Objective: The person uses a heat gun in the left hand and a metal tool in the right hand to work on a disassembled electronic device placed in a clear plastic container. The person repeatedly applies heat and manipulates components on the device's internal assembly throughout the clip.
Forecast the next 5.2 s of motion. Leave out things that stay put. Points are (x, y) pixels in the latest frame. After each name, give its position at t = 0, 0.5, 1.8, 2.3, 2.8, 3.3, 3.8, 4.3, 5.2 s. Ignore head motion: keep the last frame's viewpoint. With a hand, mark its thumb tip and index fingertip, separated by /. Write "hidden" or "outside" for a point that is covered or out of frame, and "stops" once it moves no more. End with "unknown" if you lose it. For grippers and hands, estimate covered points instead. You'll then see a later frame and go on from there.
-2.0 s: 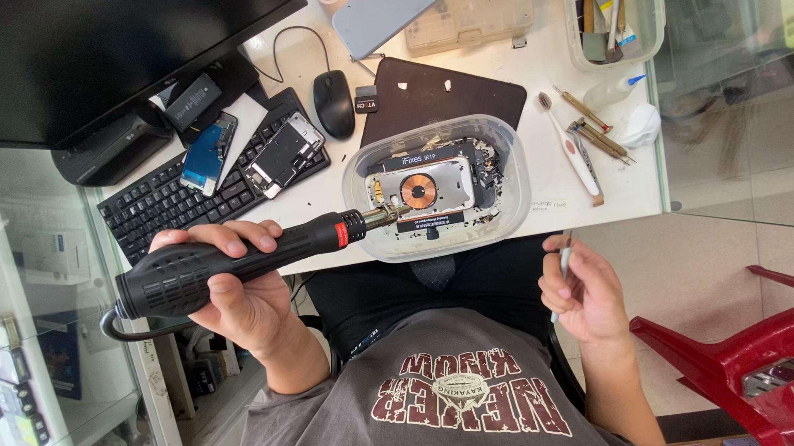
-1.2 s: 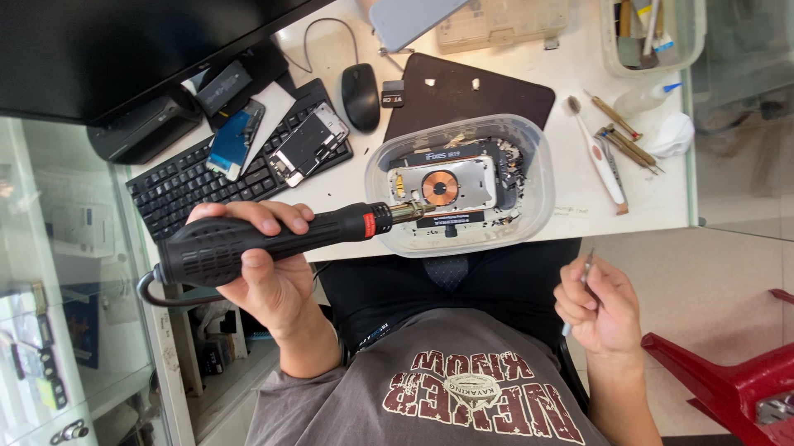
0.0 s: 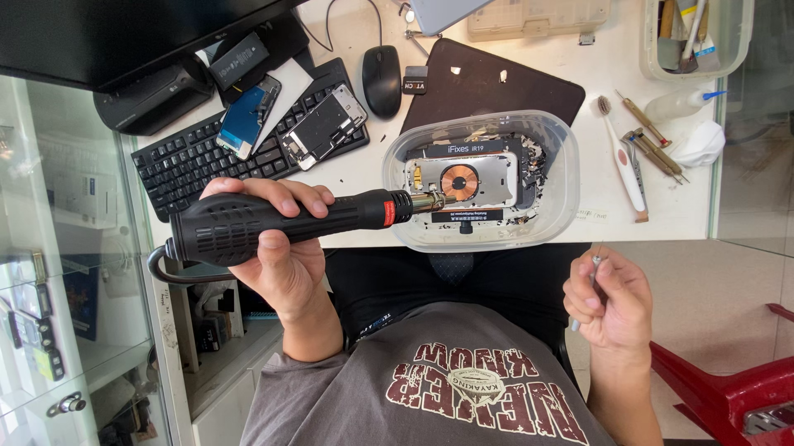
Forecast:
black heat gun: (293, 221) (294, 221) (294, 207) (300, 203) (313, 201) (331, 196) (322, 199) (314, 202) (340, 193)
slim silver metal tool: (591, 275) (588, 273) (549, 188) (554, 189) (555, 187) (563, 189) (583, 196) (621, 213) (582, 167)
left hand: (274, 235)/(238, 189) (276, 236)/(243, 189) (282, 225)/(243, 175) (295, 222)/(257, 173) (305, 223)/(271, 174) (323, 210)/(293, 161) (313, 213)/(284, 165) (304, 216)/(274, 168) (338, 207)/(306, 159)
right hand: (609, 262)/(585, 272) (606, 264)/(576, 258) (566, 189)/(549, 182) (567, 191)/(541, 185) (559, 201)/(538, 189) (578, 192)/(548, 191) (616, 207)/(569, 189) (620, 227)/(597, 205) (560, 178)/(638, 124)

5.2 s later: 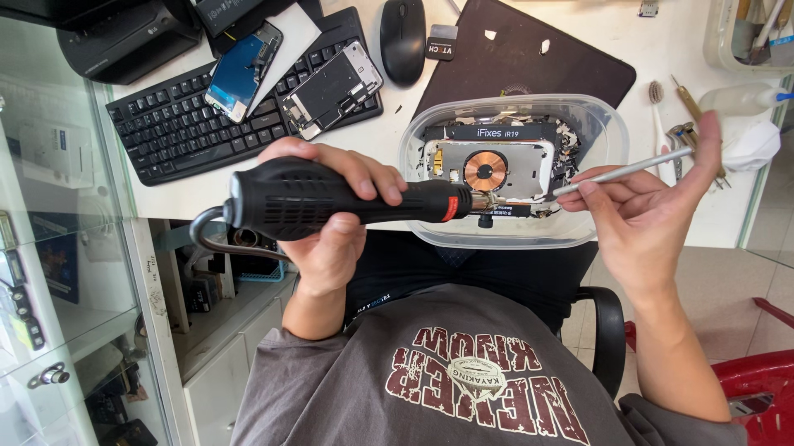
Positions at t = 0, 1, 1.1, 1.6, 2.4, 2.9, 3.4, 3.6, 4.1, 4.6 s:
black heat gun: (354, 201) (404, 182) (404, 183) (403, 182) (393, 181) (390, 183) (390, 182) (387, 181) (372, 180) (376, 182)
slim silver metal tool: (618, 172) (609, 171) (607, 169) (602, 164) (612, 180) (606, 175) (599, 180) (603, 170) (596, 187) (588, 175)
left hand: (351, 218)/(313, 155) (419, 196)/(389, 140) (420, 197)/(390, 141) (417, 198)/(387, 139) (408, 195)/(378, 138) (404, 197)/(374, 140) (405, 197)/(373, 138) (400, 194)/(371, 136) (383, 189)/(355, 136) (384, 191)/(353, 138)
right hand: (591, 182)/(692, 131) (594, 176)/(646, 135) (592, 175)/(644, 134) (590, 170)/(645, 113) (603, 180)/(662, 146) (597, 176)/(645, 144) (591, 183)/(634, 155) (595, 171)/(636, 144) (600, 177)/(630, 169) (596, 166)/(622, 148)

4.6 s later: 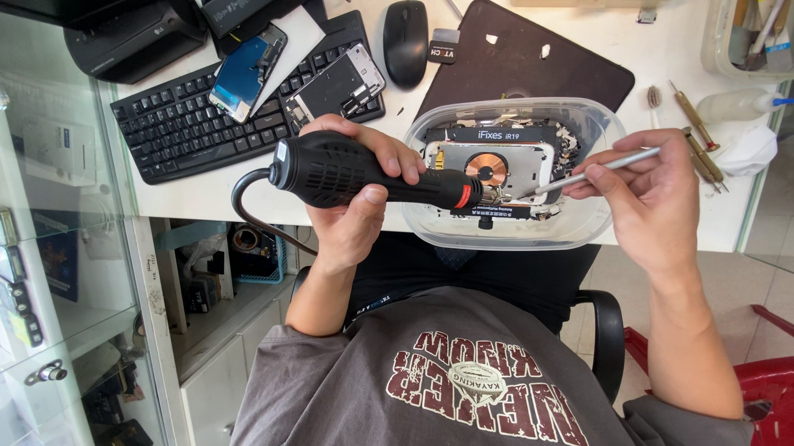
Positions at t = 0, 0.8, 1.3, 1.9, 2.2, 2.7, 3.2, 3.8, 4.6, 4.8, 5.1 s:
black heat gun: (375, 178) (374, 180) (375, 180) (368, 181) (363, 182) (356, 180) (344, 167) (323, 163) (293, 159) stops
slim silver metal tool: (587, 175) (580, 174) (590, 180) (585, 181) (588, 180) (591, 179) (598, 169) (590, 168) (568, 171) stops
left hand: (383, 187)/(353, 134) (382, 189)/(353, 138) (384, 189)/(354, 138) (373, 190)/(345, 139) (368, 190)/(340, 138) (361, 191)/(331, 139) (333, 178)/(298, 126) (308, 180)/(276, 128) (281, 174)/(250, 126) stops
right hand: (595, 166)/(621, 148) (583, 167)/(605, 155) (599, 169)/(620, 158) (593, 173)/(615, 165) (594, 171)/(618, 163) (597, 171)/(622, 172) (602, 160)/(638, 168) (589, 161)/(625, 170) (566, 171)/(591, 182) stops

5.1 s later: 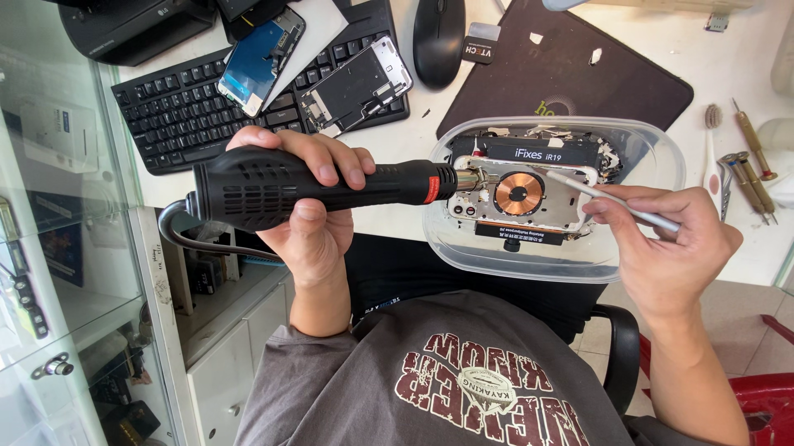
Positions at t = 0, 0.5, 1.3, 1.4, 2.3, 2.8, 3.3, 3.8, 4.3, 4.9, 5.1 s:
black heat gun: (323, 187) (325, 187) (326, 189) (324, 188) (323, 190) (318, 190) (330, 208) (344, 201) (341, 203) (335, 205) (333, 205)
slim silver metal tool: (608, 198) (613, 199) (620, 199) (622, 197) (606, 199) (595, 198) (586, 192) stops
left hand: (312, 206)/(276, 146) (316, 207)/(280, 144) (314, 206)/(279, 146) (313, 208)/(279, 146) (311, 209)/(278, 148) (309, 208)/(272, 147) (319, 234)/(273, 178) (337, 224)/(288, 170) (333, 225)/(281, 171) (325, 228)/(276, 173) (324, 229)/(274, 175)
right hand: (606, 198)/(633, 214) (613, 198)/(643, 209) (620, 193)/(627, 193) (623, 194)/(628, 192) (607, 196)/(612, 195) (598, 193)/(604, 194) (592, 193)/(607, 195) (593, 193)/(606, 196) (594, 195)/(605, 200) (588, 194)/(598, 200) (588, 197)/(600, 202)

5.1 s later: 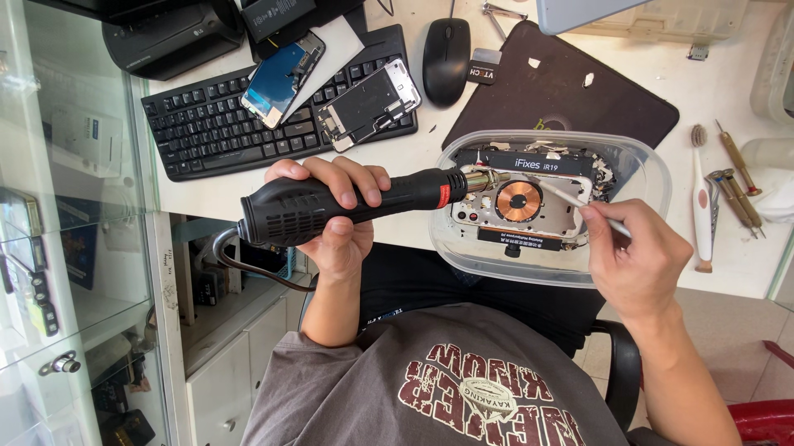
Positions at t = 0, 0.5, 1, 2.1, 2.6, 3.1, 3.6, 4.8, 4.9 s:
black heat gun: (354, 202) (350, 206) (348, 207) (340, 212) (332, 215) (329, 218) (330, 219) (340, 221) (340, 220)
left hand: (346, 223)/(302, 172) (343, 227)/(299, 176) (340, 225)/(297, 177) (332, 231)/(290, 183) (319, 235)/(277, 187) (318, 237)/(276, 191) (319, 239)/(277, 192) (342, 241)/(299, 185) (341, 241)/(299, 184)
right hand: (587, 207)/(598, 212) (581, 209)/(593, 210) (578, 208)/(588, 201) (579, 197)/(586, 192) (582, 202)/(586, 198) (578, 207)/(583, 204) stops

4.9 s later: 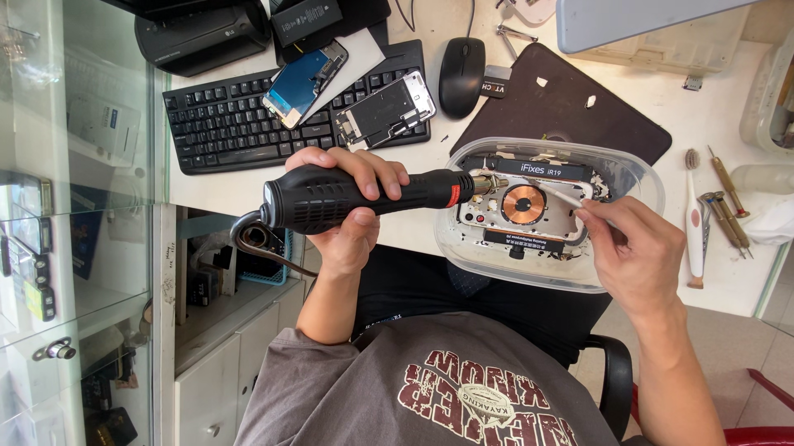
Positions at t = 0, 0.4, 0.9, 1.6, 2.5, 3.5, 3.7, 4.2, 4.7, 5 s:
black heat gun: (367, 195) (366, 194) (366, 195) (358, 200) (359, 199) (355, 204) (354, 206) (350, 205) stops
left hand: (368, 214)/(331, 159) (367, 211)/(329, 159) (364, 213)/(327, 159) (356, 215)/(319, 164) (358, 213)/(319, 164) (352, 217)/(314, 169) (351, 217)/(312, 169) (347, 217)/(309, 170) stops
right hand: (583, 212)/(586, 205) (581, 212)/(580, 205) (579, 203)/(582, 193) (574, 208)/(579, 199) (572, 209)/(574, 201) (565, 206)/(571, 195) (565, 208)/(569, 195) (563, 205)/(564, 193) stops

